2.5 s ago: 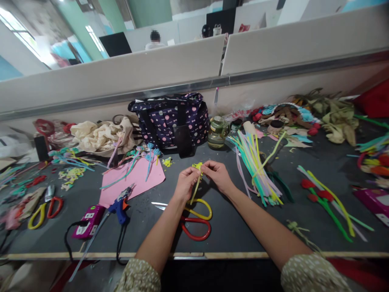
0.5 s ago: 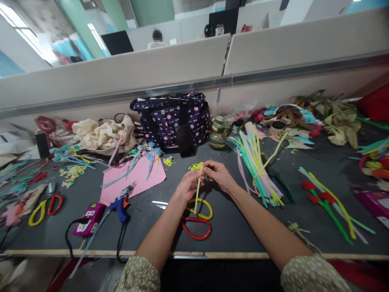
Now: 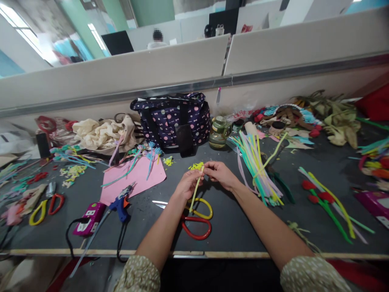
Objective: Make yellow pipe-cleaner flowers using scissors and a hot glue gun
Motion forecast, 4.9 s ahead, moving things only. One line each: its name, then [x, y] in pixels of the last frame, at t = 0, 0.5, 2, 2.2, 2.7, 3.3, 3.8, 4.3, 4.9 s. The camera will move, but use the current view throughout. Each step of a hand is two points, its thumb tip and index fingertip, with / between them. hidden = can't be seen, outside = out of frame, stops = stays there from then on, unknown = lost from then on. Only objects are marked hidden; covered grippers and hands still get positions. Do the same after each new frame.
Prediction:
yellow pipe cleaner: [197, 187] [196, 188] [198, 173] [197, 186] [199, 188] [197, 186] [200, 172] [203, 189] [206, 185]
left hand: [204, 173]/[202, 174] [204, 173]/[202, 175] [203, 172]/[202, 177] [203, 171]/[203, 174] [203, 173]/[204, 175] [203, 174]/[202, 175] [201, 171]/[200, 176] [199, 168]/[200, 169] [194, 166]/[194, 168]

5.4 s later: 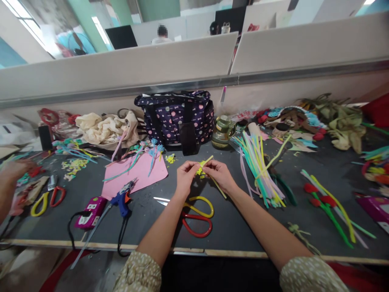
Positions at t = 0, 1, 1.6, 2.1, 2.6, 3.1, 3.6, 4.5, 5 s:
yellow pipe cleaner: [212, 178] [202, 169] [215, 180] [214, 180] [208, 166] [206, 165] [206, 168] [203, 168] [202, 169]
left hand: [199, 165]/[200, 166] [200, 168]/[196, 173] [201, 166]/[202, 164] [201, 167]/[200, 166] [200, 167]/[199, 169] stops

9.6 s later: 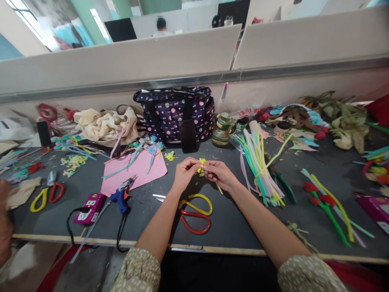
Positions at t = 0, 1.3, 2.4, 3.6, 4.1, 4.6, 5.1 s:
yellow pipe cleaner: [203, 167] [201, 165] [202, 165] [212, 177] [203, 189] [204, 186] [194, 187]
right hand: [203, 167]/[205, 170] [202, 167]/[203, 168] [203, 167]/[203, 169] [204, 165]/[206, 165] stops

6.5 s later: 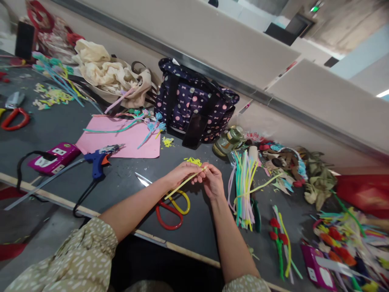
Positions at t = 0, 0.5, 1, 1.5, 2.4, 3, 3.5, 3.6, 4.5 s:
yellow pipe cleaner: [185, 182] [183, 182] [197, 168] [189, 180] [189, 178] [200, 166] [198, 167] [201, 164] [202, 166]
left hand: [203, 169]/[204, 176] [202, 172]/[200, 176] [201, 170]/[198, 177] [203, 171]/[201, 174] [202, 169]/[198, 174] [201, 168]/[196, 175] [202, 169]/[199, 176] stops

